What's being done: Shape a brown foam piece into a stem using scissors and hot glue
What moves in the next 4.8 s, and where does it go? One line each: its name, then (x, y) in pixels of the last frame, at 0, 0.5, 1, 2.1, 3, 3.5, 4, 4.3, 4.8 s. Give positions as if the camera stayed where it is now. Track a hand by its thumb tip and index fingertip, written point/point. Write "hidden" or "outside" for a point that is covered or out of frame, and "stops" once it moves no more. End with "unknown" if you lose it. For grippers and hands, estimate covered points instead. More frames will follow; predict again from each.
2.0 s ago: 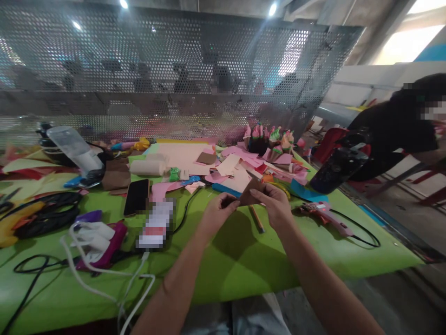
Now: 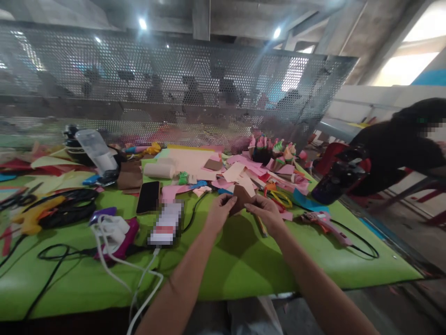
brown foam piece: (240, 198) (239, 197) (240, 199) (251, 204) (249, 198) (253, 196) (243, 193) (240, 199) (234, 197)
left hand: (241, 196)/(236, 202) (238, 196)/(234, 203) (239, 197)/(236, 203) (240, 207)/(240, 208) (241, 204)/(240, 203) (241, 202)/(241, 202) (243, 203)/(237, 203) (242, 200)/(237, 203) (236, 194)/(232, 197)
right hand: (243, 205)/(249, 209) (244, 203)/(246, 206) (246, 201)/(248, 207) (243, 205)/(246, 207) (247, 199)/(250, 201) (253, 196)/(257, 198) (248, 199)/(251, 202) (247, 200)/(249, 207) (259, 192)/(256, 194)

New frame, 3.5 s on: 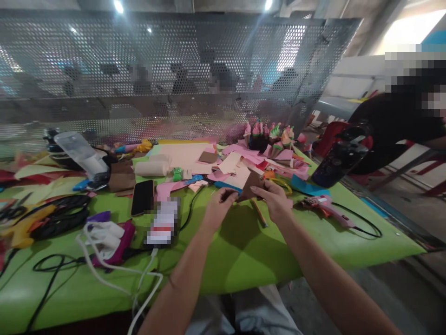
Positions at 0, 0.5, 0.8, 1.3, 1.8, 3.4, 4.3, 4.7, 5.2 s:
brown foam piece: (249, 187) (239, 186) (236, 191) (229, 190) (225, 189) (223, 188) (225, 187) stops
red and yellow scissors: (275, 181) (275, 181) (275, 181) (275, 181) (267, 183) (261, 199) (247, 207) stops
left hand: (237, 195)/(237, 194) (239, 195)/(233, 196) (239, 193)/(234, 196) (231, 188)/(227, 190) (226, 186)/(222, 188) (223, 184)/(221, 189) (225, 185)/(224, 189) stops
right hand: (249, 187)/(254, 189) (244, 192)/(248, 194) (243, 192)/(246, 199) (255, 183)/(253, 185) (269, 187)/(269, 179) (270, 213)/(256, 198) (258, 217)/(246, 204) stops

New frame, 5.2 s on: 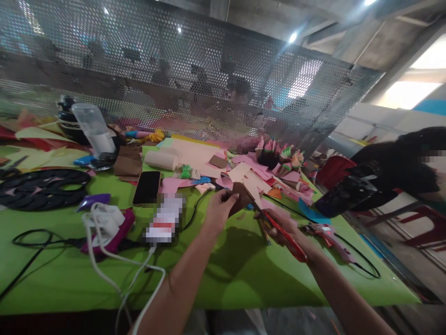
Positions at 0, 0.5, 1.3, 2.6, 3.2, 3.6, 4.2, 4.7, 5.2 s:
brown foam piece: (240, 196) (240, 197) (241, 200) (244, 207) (246, 209) (244, 209) (246, 215) (246, 213) (245, 208)
red and yellow scissors: (270, 221) (270, 219) (272, 220) (274, 222) (276, 223) (273, 223) (276, 222) (284, 215) (278, 215)
left hand: (242, 194)/(238, 198) (243, 195)/(238, 198) (245, 197)/(240, 200) (248, 200)/(245, 205) (252, 203)/(248, 206) (250, 201)/(247, 207) (254, 205)/(249, 209) (254, 203)/(248, 208) (248, 197)/(246, 202)
right hand: (267, 229)/(254, 218) (263, 226)/(256, 219) (267, 229)/(259, 220) (267, 231)/(265, 226) (266, 231)/(265, 228) (266, 232)/(263, 227) (267, 233)/(264, 227) (273, 217)/(271, 212) (275, 206)/(271, 203)

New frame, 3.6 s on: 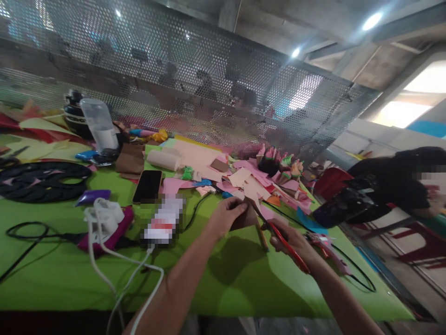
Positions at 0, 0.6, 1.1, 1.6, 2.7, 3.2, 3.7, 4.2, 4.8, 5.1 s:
brown foam piece: (245, 214) (247, 220) (247, 218) (246, 213) (248, 203) (250, 209) (251, 212) (246, 206) (253, 204) (254, 205)
red and yellow scissors: (273, 230) (275, 229) (284, 222) (280, 222) (312, 224) stops
left hand: (251, 206)/(248, 211) (256, 210)/(250, 214) (255, 208)/(249, 213) (250, 202)/(247, 206) (248, 202)/(245, 203) (254, 207)/(248, 204) (254, 208)/(248, 205) (249, 204)/(243, 201) (250, 202)/(251, 212) (255, 211)/(254, 212)
right hand: (266, 238)/(263, 233) (267, 239)/(263, 233) (273, 223)/(271, 219) (275, 213)/(271, 210) (249, 212)/(257, 218) (256, 209)/(256, 211) (261, 207)/(259, 213) (259, 213)/(256, 205) (259, 210)/(262, 210) (260, 208)/(263, 207)

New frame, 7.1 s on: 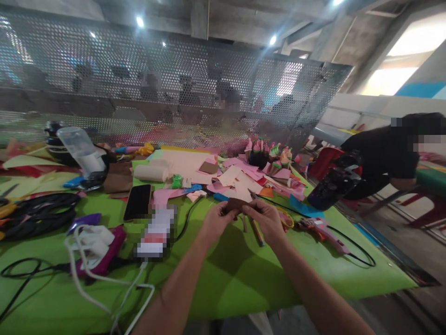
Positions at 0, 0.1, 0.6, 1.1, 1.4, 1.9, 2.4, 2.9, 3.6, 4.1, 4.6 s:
brown foam piece: (236, 205) (236, 204) (228, 201) (225, 199) (224, 199) (222, 199) (225, 200) (225, 202) (225, 203) stops
red and yellow scissors: (282, 217) (282, 217) (282, 217) (269, 211) (279, 210) (267, 216) (263, 221) (258, 232) (257, 232) (258, 229) (261, 230)
left hand: (243, 212)/(241, 207) (242, 211)/(239, 207) (235, 205)/(233, 202) (233, 202)/(229, 202) (233, 204)/(228, 201) (232, 204)/(226, 200) (235, 207)/(229, 202) (238, 208)/(232, 203) (240, 210)/(235, 203) (239, 210)/(236, 204) (237, 205)/(234, 208)
right hand: (242, 208)/(244, 212) (245, 205)/(247, 211) (261, 196)/(258, 199) (274, 218)/(270, 206) (285, 216)/(281, 203) (280, 226)/(267, 214) (284, 241)/(257, 210) (267, 241)/(248, 220) (263, 243)/(245, 223) (259, 240)/(248, 226) (259, 239)/(250, 229)

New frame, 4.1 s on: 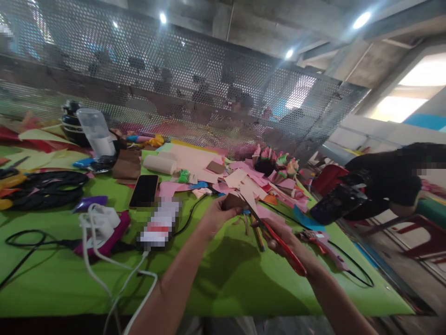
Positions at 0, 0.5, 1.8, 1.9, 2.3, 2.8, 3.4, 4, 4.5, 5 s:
brown foam piece: (234, 202) (234, 204) (237, 209) (237, 209) (237, 211) (237, 211) (237, 210) (237, 201) (250, 213) (246, 212)
red and yellow scissors: (269, 230) (271, 231) (274, 233) (274, 233) (272, 232) (273, 234) (279, 229) (292, 228) stops
left hand: (248, 210)/(243, 204) (246, 205)/(241, 208) (247, 208)/(244, 210) (248, 208)/(245, 210) (249, 209)/(246, 212) (249, 211)/(248, 214) (247, 207)/(245, 212) (238, 202)/(243, 196) (249, 220)/(253, 201) (248, 207)/(246, 206)
right hand: (265, 242)/(252, 228) (264, 241)/(254, 232) (265, 242)/(257, 236) (266, 243)/(258, 236) (266, 241)/(258, 234) (265, 242)/(256, 235) (268, 232)/(264, 225) (261, 203)/(256, 207) (254, 208)/(252, 211) (252, 211)/(252, 209)

